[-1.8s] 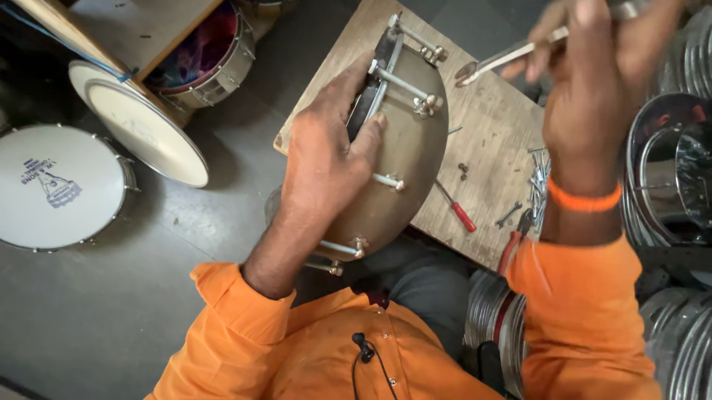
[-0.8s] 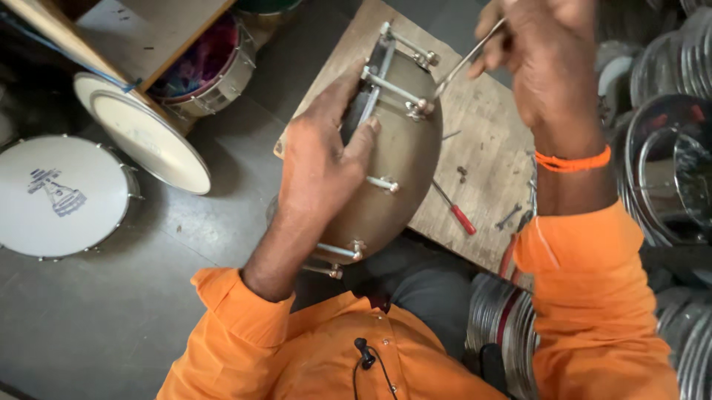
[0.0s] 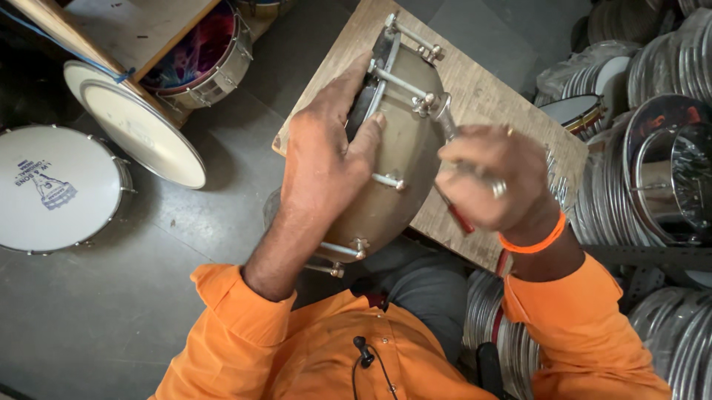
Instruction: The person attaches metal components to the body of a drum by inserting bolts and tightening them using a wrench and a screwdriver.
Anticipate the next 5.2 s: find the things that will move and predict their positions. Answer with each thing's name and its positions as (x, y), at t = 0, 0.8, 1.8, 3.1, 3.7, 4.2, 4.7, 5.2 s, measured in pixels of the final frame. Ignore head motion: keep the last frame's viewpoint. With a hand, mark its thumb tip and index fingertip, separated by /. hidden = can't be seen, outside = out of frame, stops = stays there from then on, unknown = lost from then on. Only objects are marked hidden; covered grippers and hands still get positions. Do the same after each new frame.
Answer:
large silver open-end wrench: (465, 150) (488, 134) (510, 117) (497, 138) (496, 107) (493, 50) (500, 140) (442, 164)
right hand: (452, 160)/(450, 173) (486, 140)/(497, 144) (521, 112)/(548, 99) (501, 149)/(519, 135) (503, 100)/(506, 110) (525, 13)/(520, 13) (504, 139)/(522, 137) (431, 186)/(432, 196)

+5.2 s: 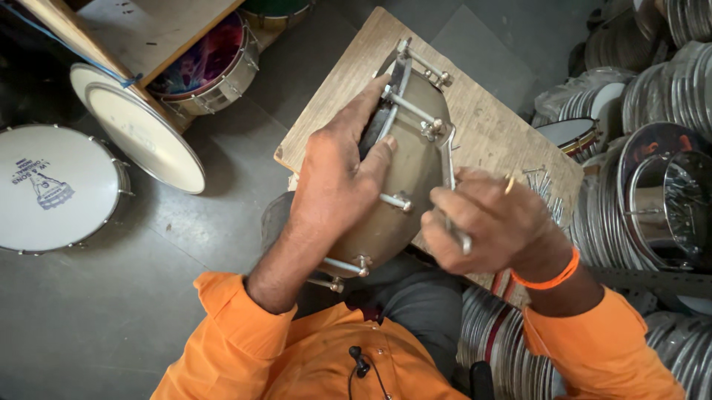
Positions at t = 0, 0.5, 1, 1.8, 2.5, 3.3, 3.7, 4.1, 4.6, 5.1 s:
brass bowl-shaped drum: (393, 169) (388, 175) (384, 173) (381, 171) (369, 175) (365, 159) (413, 186) stops
large silver open-end wrench: (451, 187) (464, 72) (534, 122) (496, 73) (576, 85) (585, 160) (544, 171) (506, 182) (460, 204) (486, 172)
left hand: (392, 139)/(383, 70) (380, 145)/(372, 77) (375, 138)/(364, 76) (368, 137)/(364, 70) (348, 129)/(337, 64) (319, 112)/(308, 51) (409, 154)/(403, 91) (408, 159)/(404, 96) stops
right hand: (439, 207)/(439, 217) (477, 38)/(470, 30) (532, 114)/(559, 108) (514, 50)/(517, 49) (622, 54)/(636, 30) (615, 144)/(619, 121) (538, 176)/(574, 166) (497, 192)/(517, 195) (420, 245)/(437, 252) (473, 200)/(492, 198)

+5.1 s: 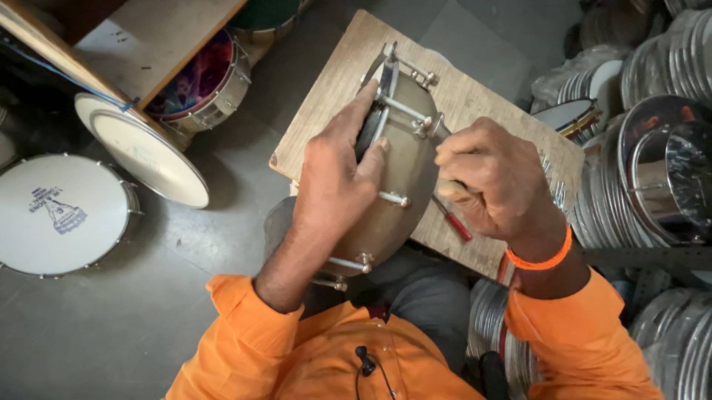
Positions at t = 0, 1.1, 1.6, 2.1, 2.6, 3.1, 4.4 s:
brass bowl-shaped drum: (384, 170) (365, 183) (380, 164) (366, 153) (380, 151) (383, 150) (399, 132)
large silver open-end wrench: (449, 147) (510, 101) (434, 180) (414, 153) (407, 121) (405, 90) (448, 245)
left hand: (379, 146)/(367, 79) (362, 145)/(350, 91) (346, 190)/(325, 140) (314, 165)/(291, 117) (354, 150)/(332, 106) (332, 124)/(311, 82) (379, 129)/(358, 73)
right hand: (442, 176)/(457, 171) (538, 43)/(526, 46) (411, 185)/(419, 157) (391, 160)/(392, 127) (388, 129)/(408, 115) (389, 89)/(410, 82) (444, 265)/(454, 277)

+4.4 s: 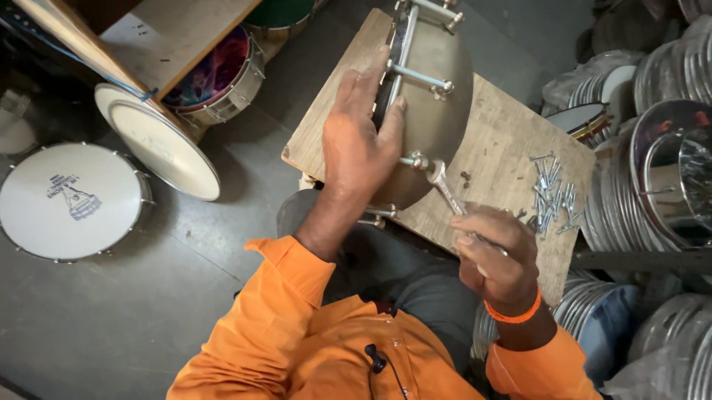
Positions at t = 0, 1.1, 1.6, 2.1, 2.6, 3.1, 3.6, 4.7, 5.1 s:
brass bowl-shaped drum: (417, 106) (423, 105) (422, 105) (422, 106) (420, 107) (419, 102) (421, 108) (418, 114) (431, 116)
large silver open-end wrench: (462, 211) (467, 162) (460, 210) (422, 218) (494, 127) (435, 215) (460, 152) (431, 202) (431, 201)
left hand: (398, 104)/(382, 47) (399, 100)/(386, 46) (403, 101)/(388, 46) (402, 102)/(388, 42) (401, 106)/(389, 47) (402, 103)/(391, 41) (397, 103)/(384, 44) (363, 123)/(356, 70) (377, 130)/(371, 86)
right hand: (457, 232)/(467, 239) (474, 166)/(482, 161) (437, 231)/(441, 237) (395, 249)/(395, 257) (506, 125)/(518, 114) (413, 245)/(418, 250) (459, 139)/(462, 119) (434, 215)/(433, 202) (440, 170)/(481, 106)

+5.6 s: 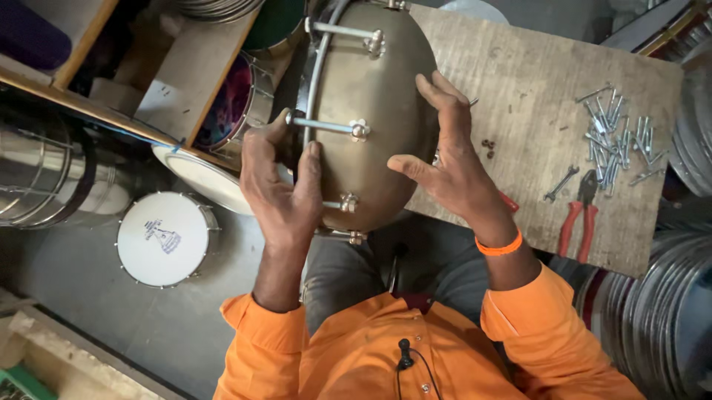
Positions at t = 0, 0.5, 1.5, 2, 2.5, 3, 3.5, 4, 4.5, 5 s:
brass bowl-shaped drum: (365, 117) (343, 108) (333, 121) (318, 133) (309, 128) (311, 129) (315, 130) (317, 131) (321, 130) (296, 125)
small metal nut: hidden hidden (491, 142) (337, 135) (323, 130) (316, 137) (321, 141) (322, 144) (327, 144) hidden
left hand: (311, 148)/(286, 120) (279, 137)/(253, 118) (288, 159)/(257, 130) (277, 166)/(230, 131) (285, 168)/(285, 124) (289, 167)/(290, 128) (299, 176)/(296, 134) (302, 174)/(298, 135) (303, 175)/(302, 139) (269, 174)/(232, 155)
right hand: (386, 167)/(422, 78) (476, 153)/(473, 139) (492, 143)/(491, 133) (343, 144)/(347, 129) (327, 137)/(329, 124) (317, 143)/(320, 132) (322, 150)/(328, 138) (326, 153)/(321, 136) (327, 154)/(326, 135) (303, 152)/(297, 148)

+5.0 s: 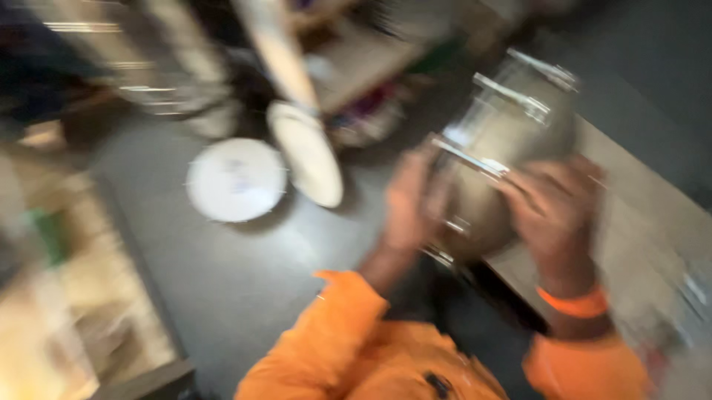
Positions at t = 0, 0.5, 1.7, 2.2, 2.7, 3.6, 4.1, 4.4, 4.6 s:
brass bowl-shaped drum: (503, 156) hidden hidden (513, 160) (513, 174) (523, 196) (524, 190) stops
small metal nut: hidden hidden hidden hidden (526, 174) hidden hidden (578, 146) (564, 151)
left hand: (444, 177)/(436, 147) (474, 143)/(452, 115) (468, 139)/(461, 108) (461, 137)/(454, 107) (481, 159)/(472, 134) (488, 177)/(484, 151) (469, 177)/(464, 150) (489, 163)/(476, 105) (509, 148)/(522, 89)
right hand: (500, 178)/(506, 172) (379, 168)/(383, 163) unknown

